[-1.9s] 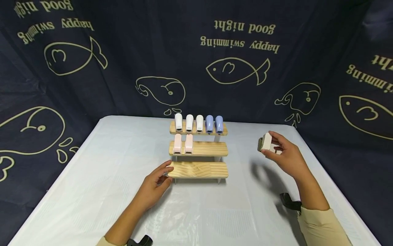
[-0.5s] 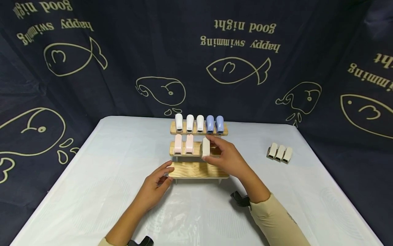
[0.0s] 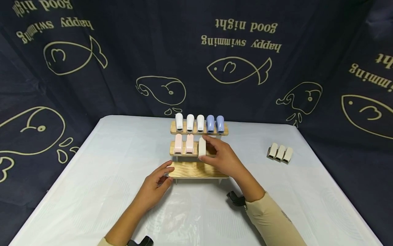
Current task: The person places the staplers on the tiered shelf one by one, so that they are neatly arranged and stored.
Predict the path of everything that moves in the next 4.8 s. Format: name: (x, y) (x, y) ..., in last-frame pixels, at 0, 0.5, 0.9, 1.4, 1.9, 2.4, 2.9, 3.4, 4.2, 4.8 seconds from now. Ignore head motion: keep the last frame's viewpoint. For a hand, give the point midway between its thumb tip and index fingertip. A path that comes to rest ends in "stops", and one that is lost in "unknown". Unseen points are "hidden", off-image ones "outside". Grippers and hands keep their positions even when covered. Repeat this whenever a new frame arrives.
right hand: (201, 147) (200, 146) (199, 146) (199, 146) (199, 146) (199, 147) (202, 145) (235, 135) (291, 145) (288, 152)

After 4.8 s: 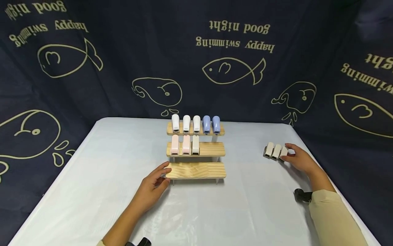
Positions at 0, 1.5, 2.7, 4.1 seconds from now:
small cream stapler: (283, 154) (284, 154) (255, 147) (210, 148)
right hand: (284, 151) (286, 152) (256, 146) (208, 148)

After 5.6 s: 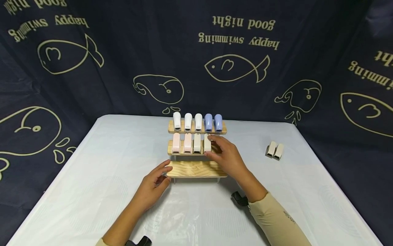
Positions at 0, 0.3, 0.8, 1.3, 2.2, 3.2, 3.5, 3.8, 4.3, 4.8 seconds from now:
right hand: (206, 146) (206, 146) (207, 146) (219, 146) (279, 145) (280, 150) (281, 150) (280, 150) (283, 150) (281, 144)

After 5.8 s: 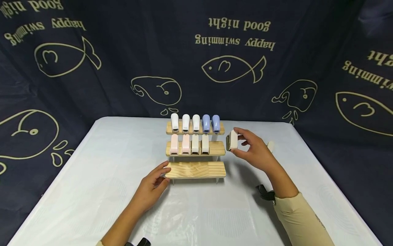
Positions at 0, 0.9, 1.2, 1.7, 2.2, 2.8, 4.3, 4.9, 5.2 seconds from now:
small cream stapler: (232, 141) (215, 146) (214, 145) stops
small cream stapler: (271, 146) (271, 146) (271, 146) (271, 146) (271, 146) hidden (268, 150) (266, 150) (263, 150)
right hand: (234, 141) (216, 146) (215, 147) (214, 145) (223, 141) (261, 138) (269, 149) (268, 149) (265, 149)

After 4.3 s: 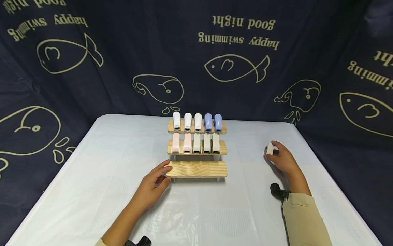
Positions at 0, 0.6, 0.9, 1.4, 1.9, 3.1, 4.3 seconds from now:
small cream stapler: (270, 150) (268, 150) (265, 150) (256, 143) (244, 140) (224, 144) (220, 143)
right hand: (271, 149) (270, 150) (267, 149) (258, 142) (244, 140) (223, 145) (220, 145)

